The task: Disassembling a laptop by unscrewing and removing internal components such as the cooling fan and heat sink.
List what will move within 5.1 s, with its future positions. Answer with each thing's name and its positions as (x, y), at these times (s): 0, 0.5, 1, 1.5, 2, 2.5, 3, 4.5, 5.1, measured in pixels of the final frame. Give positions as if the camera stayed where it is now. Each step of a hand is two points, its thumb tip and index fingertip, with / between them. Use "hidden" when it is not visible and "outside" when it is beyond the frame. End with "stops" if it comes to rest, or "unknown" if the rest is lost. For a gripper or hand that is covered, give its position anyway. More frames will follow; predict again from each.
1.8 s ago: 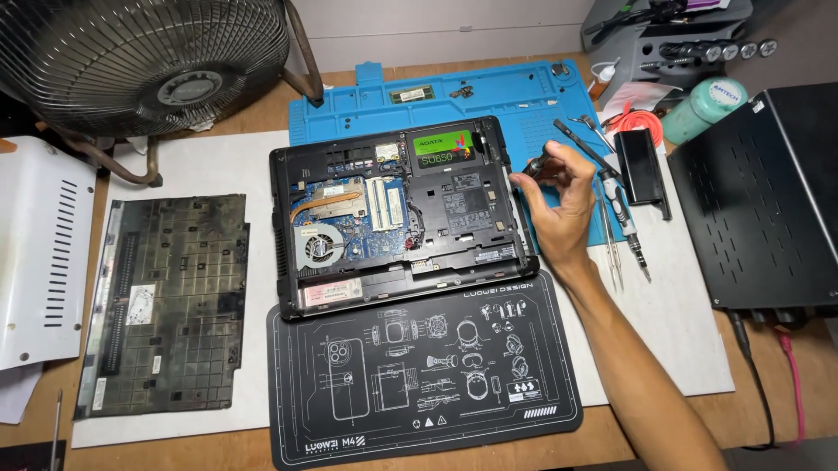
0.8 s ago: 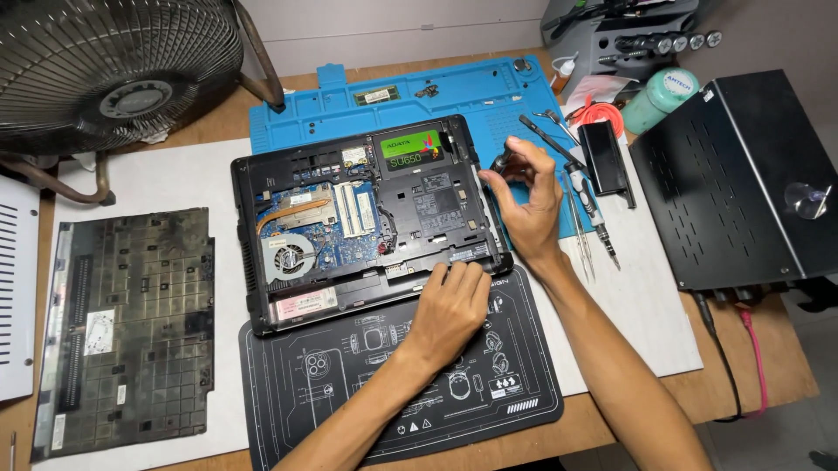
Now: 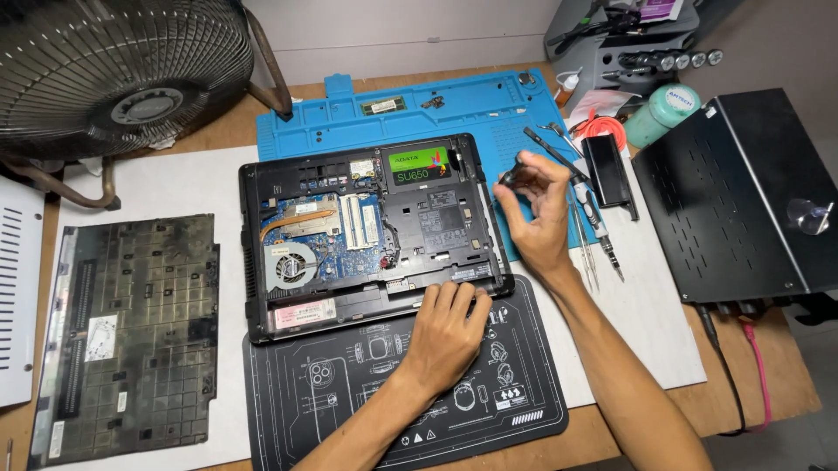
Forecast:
black precision screwdriver: (519, 177) (516, 177) (522, 171) (520, 177) (520, 176) (531, 174) (541, 176) (522, 178) (522, 178)
left hand: (475, 300)/(480, 299) (484, 306)/(482, 296) (486, 306)/(482, 295) (489, 307)/(485, 296) (484, 259)/(483, 259) (484, 204)/(486, 195) (486, 192)/(481, 189) (298, 151)/(320, 136) (299, 157)/(321, 130)
right hand: (500, 188)/(528, 151) (497, 191)/(528, 161) (507, 188)/(532, 155) (511, 191)/(532, 159) (513, 189)/(536, 153) (524, 188)/(560, 152) (534, 184)/(585, 156) (512, 189)/(548, 160) (510, 189)/(545, 161)

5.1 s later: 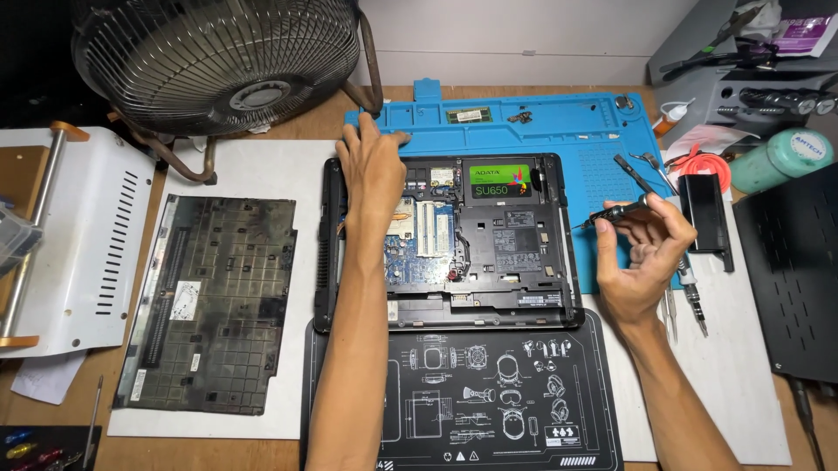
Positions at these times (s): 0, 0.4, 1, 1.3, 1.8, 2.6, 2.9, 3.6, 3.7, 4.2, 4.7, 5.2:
black precision screwdriver: (618, 213) (619, 212) (618, 213) (619, 213) (634, 226) (621, 258) stops
left hand: (382, 158)/(406, 134) (380, 161)/(409, 133) (371, 154)/(391, 129) (369, 155)/(394, 121) (437, 138)/(439, 134) (593, 221)/(581, 200) stops
right hand: (602, 223)/(650, 200) (603, 223)/(650, 202) (604, 222)/(652, 202) (604, 221)/(653, 202) (621, 236)/(686, 210) (601, 269)/(644, 246) stops

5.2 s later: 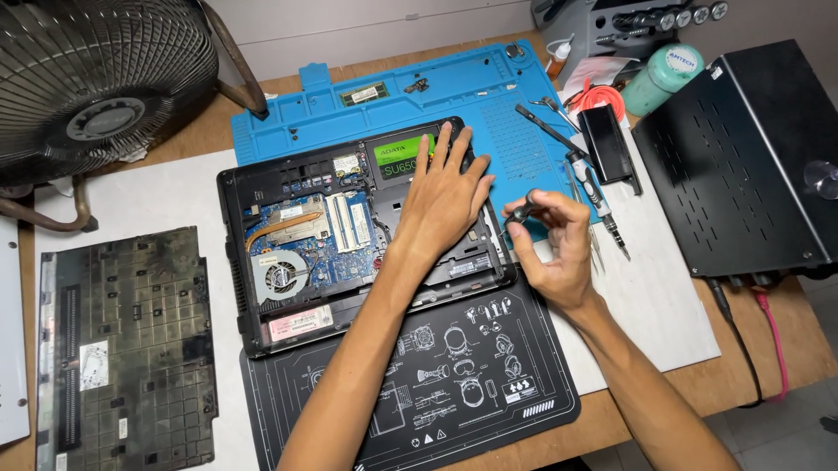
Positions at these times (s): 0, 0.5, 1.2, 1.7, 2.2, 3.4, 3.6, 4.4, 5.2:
black precision screwdriver: (524, 212) (558, 189) (564, 191) (543, 200) (542, 201) (539, 203) (539, 204) (508, 179) (264, 204)
left hand: (494, 178)/(485, 160) (491, 181)/(491, 161) (475, 169)/(476, 160) (278, 139)/(280, 136) (281, 137)/(274, 139) (280, 157)/(285, 142) (272, 153)/(283, 141) (250, 176)/(260, 168) (250, 166)/(256, 164)
right hand: (512, 226)/(537, 194) (544, 201)/(571, 172) (547, 194)/(572, 183) (524, 203)/(545, 194) (522, 204)/(541, 195) (522, 205)/(539, 196) (520, 205)/(538, 196) (491, 187)/(501, 167) (264, 226)/(265, 169)

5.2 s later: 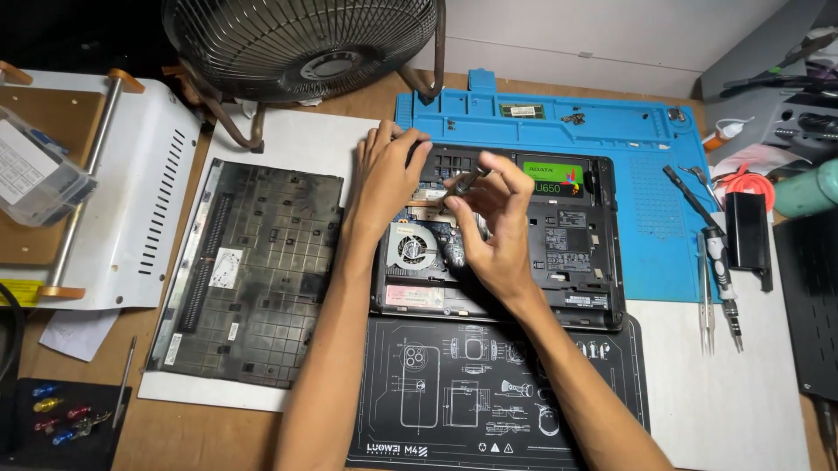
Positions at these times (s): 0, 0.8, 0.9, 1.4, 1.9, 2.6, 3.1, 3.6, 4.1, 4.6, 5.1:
black precision screwdriver: (463, 183) (446, 205) (444, 205) (441, 206) (439, 203) (443, 201) (442, 202) (440, 202) (461, 182) (586, 108) (609, 103)
right hand: (451, 202)/(482, 154) (439, 218)/(452, 184) (439, 218)/(450, 184) (435, 223)/(443, 186) (435, 219)/(442, 173) (436, 221)/(444, 171) (436, 221)/(442, 173) (439, 221)/(442, 174) (451, 203)/(455, 165) (570, 125)/(580, 104) (602, 113)/(601, 100)

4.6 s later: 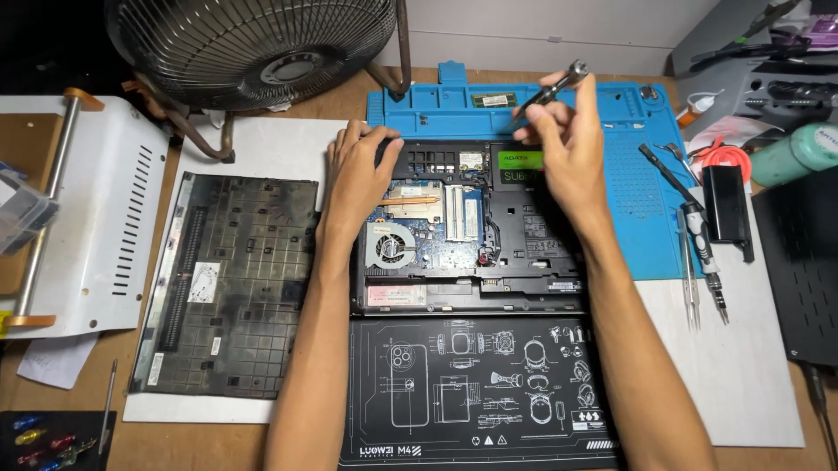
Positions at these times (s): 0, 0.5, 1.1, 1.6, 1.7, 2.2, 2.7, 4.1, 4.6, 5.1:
black precision screwdriver: (550, 90) (575, 85) (559, 87) (579, 88) (582, 84) (439, 207) (422, 222) (412, 224) stops
right hand: (536, 109)/(544, 87) (569, 95)/(567, 82) (552, 104)/(549, 92) (569, 95)/(570, 80) (573, 94)/(574, 80) (442, 232)/(435, 222) (433, 246)/(431, 237) (425, 233)/(425, 228) stops

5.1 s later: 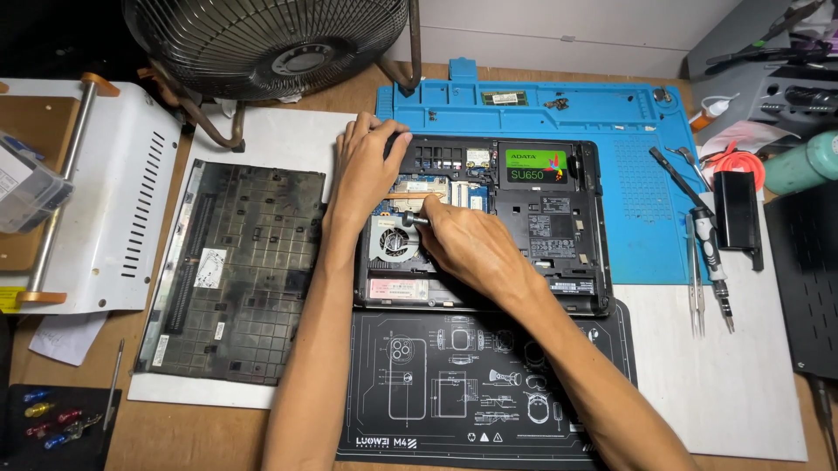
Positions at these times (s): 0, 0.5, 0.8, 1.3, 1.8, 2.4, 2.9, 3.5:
black precision screwdriver: (416, 220) (417, 217) (412, 220) (414, 217) (434, 209) (430, 211) (462, 189) (541, 163)
silver laptop cooling fan: (393, 241) (393, 241) (393, 241) (393, 241) (393, 241) (393, 241) (404, 220) (494, 196)
left hand: (406, 136)/(407, 134) (406, 135)/(406, 135) (405, 135)/(406, 135) (406, 135)/(407, 135) (406, 137)/(407, 134) (402, 202)/(401, 212) (409, 207)/(409, 199) (486, 175)/(486, 168)
right hand: (431, 227)/(430, 225) (429, 225)/(428, 224) (433, 230)/(429, 228) (430, 229)/(429, 224) (438, 229)/(434, 232) (427, 233)/(429, 231) (427, 203)/(427, 195) (507, 185)/(510, 175)

